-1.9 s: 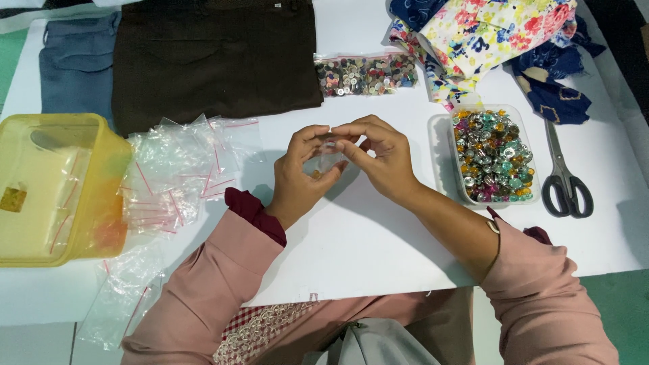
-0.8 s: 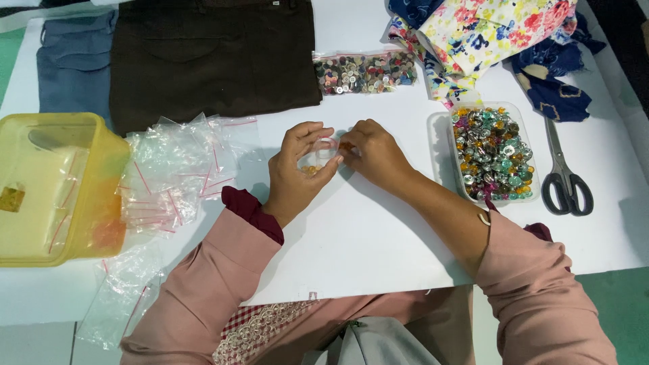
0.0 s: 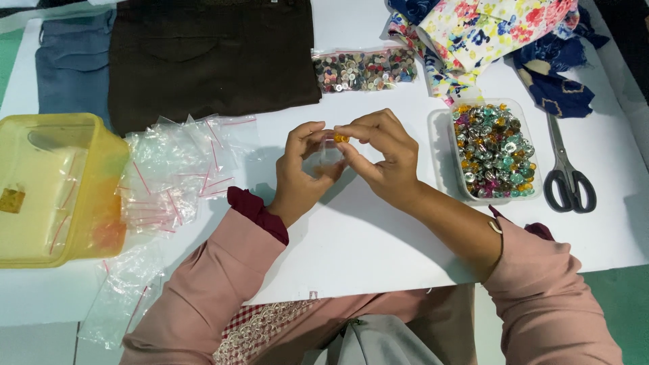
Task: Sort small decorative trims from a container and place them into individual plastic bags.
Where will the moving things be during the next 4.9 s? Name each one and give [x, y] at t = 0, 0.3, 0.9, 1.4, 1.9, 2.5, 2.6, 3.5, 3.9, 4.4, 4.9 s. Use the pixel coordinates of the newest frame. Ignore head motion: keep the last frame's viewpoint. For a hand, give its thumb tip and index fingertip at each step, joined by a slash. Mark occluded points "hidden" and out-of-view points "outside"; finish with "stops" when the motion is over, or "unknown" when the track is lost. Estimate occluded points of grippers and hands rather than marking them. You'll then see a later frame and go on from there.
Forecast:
small clear zip bag: [324, 155] [319, 155] [330, 152] [309, 161] [93, 177] [49, 219] [68, 214] [79, 221] hidden hidden hidden
amber button: [341, 138] [310, 159] hidden hidden hidden hidden hidden hidden hidden hidden hidden
left hand: [346, 163]/[321, 127] [341, 160]/[314, 122] [327, 151]/[311, 116] [303, 148]/[304, 143] [38, 168]/[34, 168] [19, 213]/[24, 205] [38, 218]/[54, 208] [78, 211]/[77, 205] [45, 142]/[43, 124] [391, 124]/[398, 110] [484, 151]/[501, 107]
right hand: [340, 142]/[337, 128] [330, 151]/[333, 139] [336, 146]/[333, 144] [311, 151]/[320, 109] [122, 190]/[114, 145] [90, 181]/[72, 196] [96, 175]/[90, 185] [92, 193]/[91, 188] [106, 152]/[101, 158] [383, 186]/[377, 180] [533, 159]/[526, 145]

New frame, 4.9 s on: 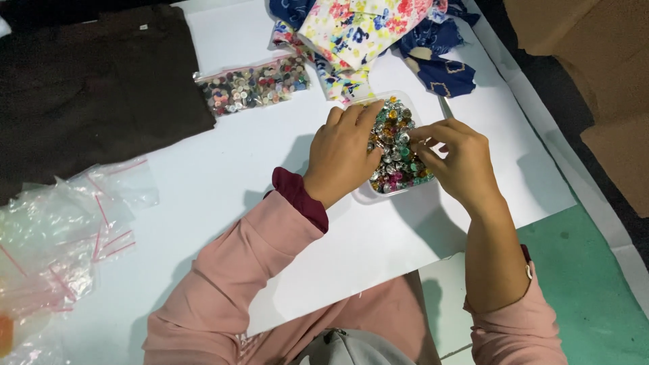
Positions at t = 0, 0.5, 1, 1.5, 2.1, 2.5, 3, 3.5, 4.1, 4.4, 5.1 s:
left hand: [376, 148]/[379, 104] [378, 148]/[377, 132] [375, 148]/[376, 139] [377, 144]/[377, 139] [247, 171]/[247, 168] [225, 172]/[225, 169] [225, 167]/[224, 157] [248, 168]/[249, 147] [357, 166]/[358, 162] [364, 170]/[360, 164] [367, 173]/[366, 169]
right hand: [419, 146]/[409, 135] [404, 132]/[395, 124] [410, 162]/[404, 148] [408, 158]/[404, 147] [272, 171]/[270, 170] [243, 161]/[243, 158] [241, 160]/[238, 159] [269, 157]/[265, 155] [387, 170]/[375, 156] [383, 175]/[376, 160] [386, 166]/[381, 154]

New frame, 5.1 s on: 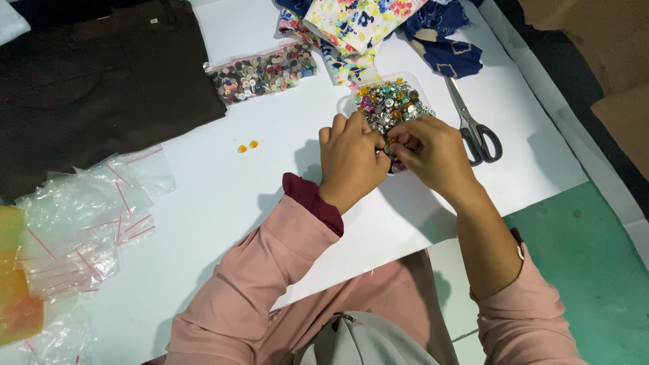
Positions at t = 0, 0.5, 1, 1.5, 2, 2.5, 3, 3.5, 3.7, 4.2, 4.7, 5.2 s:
amber button: hidden hidden hidden hidden hidden [372, 141] [246, 159] stops
amber button: hidden [404, 129] [399, 132] [399, 133] [397, 134] [397, 132] [285, 166] [258, 150] stops
left hand: [377, 155]/[376, 151] [376, 150]/[376, 146] [386, 156]/[383, 148] [379, 155]/[375, 151] [381, 152]/[376, 149] [367, 146]/[364, 141] [244, 164]/[236, 165] [242, 161]/[236, 162] [240, 160]/[235, 161] [279, 157]/[273, 153] [363, 115]/[366, 108] [373, 105]/[374, 98]
right hand: [395, 147]/[390, 134] [405, 137]/[405, 122] [400, 138]/[400, 125] [397, 139]/[399, 126] [395, 140]/[398, 126] [395, 138]/[400, 126] [284, 162]/[285, 162] [263, 151]/[262, 156] [261, 151]/[259, 153] [293, 141]/[289, 140] [405, 91]/[400, 81] [406, 101]/[398, 90]

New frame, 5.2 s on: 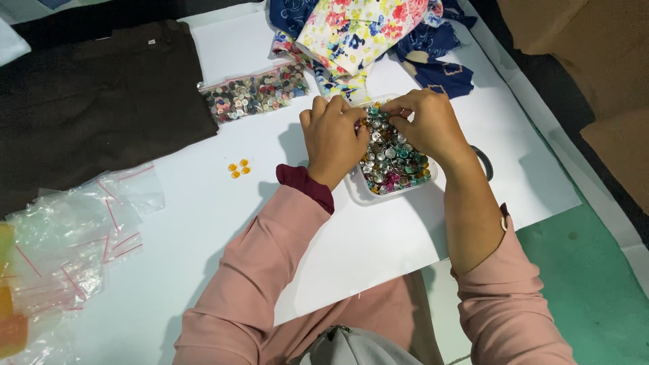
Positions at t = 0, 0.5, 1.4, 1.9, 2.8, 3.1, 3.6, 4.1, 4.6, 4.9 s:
amber button: hidden [362, 123] [235, 188] [236, 181] stops
amber button: hidden hidden [297, 132] [247, 181] [252, 183] stops
left hand: [361, 126]/[362, 119] [360, 130]/[360, 123] [235, 197]/[228, 194] [233, 189]/[228, 183] [354, 154]/[357, 143] [386, 138]/[393, 130] [377, 141]/[380, 132] stops
right hand: [394, 122]/[386, 111] [390, 119]/[384, 109] [300, 138]/[294, 129] [253, 184]/[248, 181] [397, 130]/[390, 124] [430, 138]/[422, 133] [428, 150]/[420, 139] [411, 148]/[406, 133] [402, 151]/[399, 140] [400, 147]/[395, 136]

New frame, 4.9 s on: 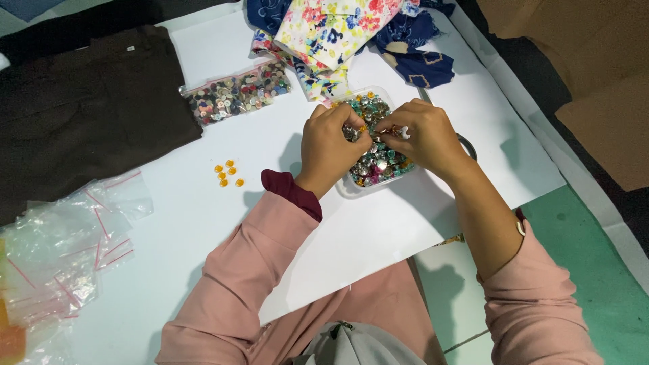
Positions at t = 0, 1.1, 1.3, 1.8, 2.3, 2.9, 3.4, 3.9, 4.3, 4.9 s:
amber button: [363, 129] [227, 196] [228, 192] stops
amber button: [376, 134] [246, 186] [242, 187] [241, 184] stops
left hand: [362, 133]/[359, 128] [221, 199]/[214, 201] [222, 195]/[217, 196] [222, 195]/[213, 191] [221, 193]/[213, 187] [221, 195]/[213, 188] [169, 203]/[149, 192] [59, 291]/[25, 271] [81, 276]/[60, 259] [80, 269]/[64, 257]
right hand: [383, 138]/[377, 127] [249, 191]/[245, 187] [243, 192]/[240, 187] [240, 189]/[233, 175] [239, 186]/[232, 174] [243, 186]/[236, 178] [236, 177]/[227, 169] [99, 257]/[74, 254] [101, 252]/[71, 241] [105, 242]/[78, 231]

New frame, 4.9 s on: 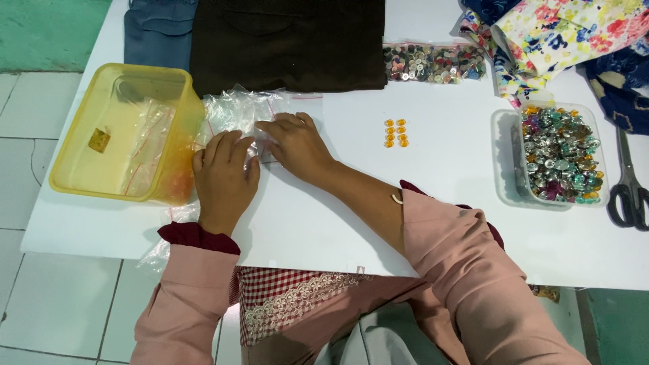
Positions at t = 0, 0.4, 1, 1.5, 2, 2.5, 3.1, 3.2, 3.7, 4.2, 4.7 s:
small clear zip bag: hidden [251, 122] [253, 108] [347, 109] [381, 90] [389, 113] [390, 126] [392, 127] [380, 112] [378, 107] [377, 107]
left hand: [255, 156]/[251, 140] [254, 156]/[248, 140] [249, 148]/[231, 124] [343, 134]/[351, 69] [381, 111]/[382, 89] [383, 112]/[379, 111] [380, 127]/[384, 123] [400, 137]/[388, 117] [393, 119]/[382, 88] [393, 117]/[378, 85] [392, 116]/[376, 81]
right hand: [272, 144]/[259, 125] [263, 143]/[248, 112] [264, 110]/[247, 82] [364, 129]/[348, 61] [409, 98]/[418, 38] [405, 105]/[397, 65] [393, 125]/[388, 116] [400, 119]/[391, 112] [412, 108]/[407, 99] [404, 146]/[398, 143] [403, 129]/[393, 126]

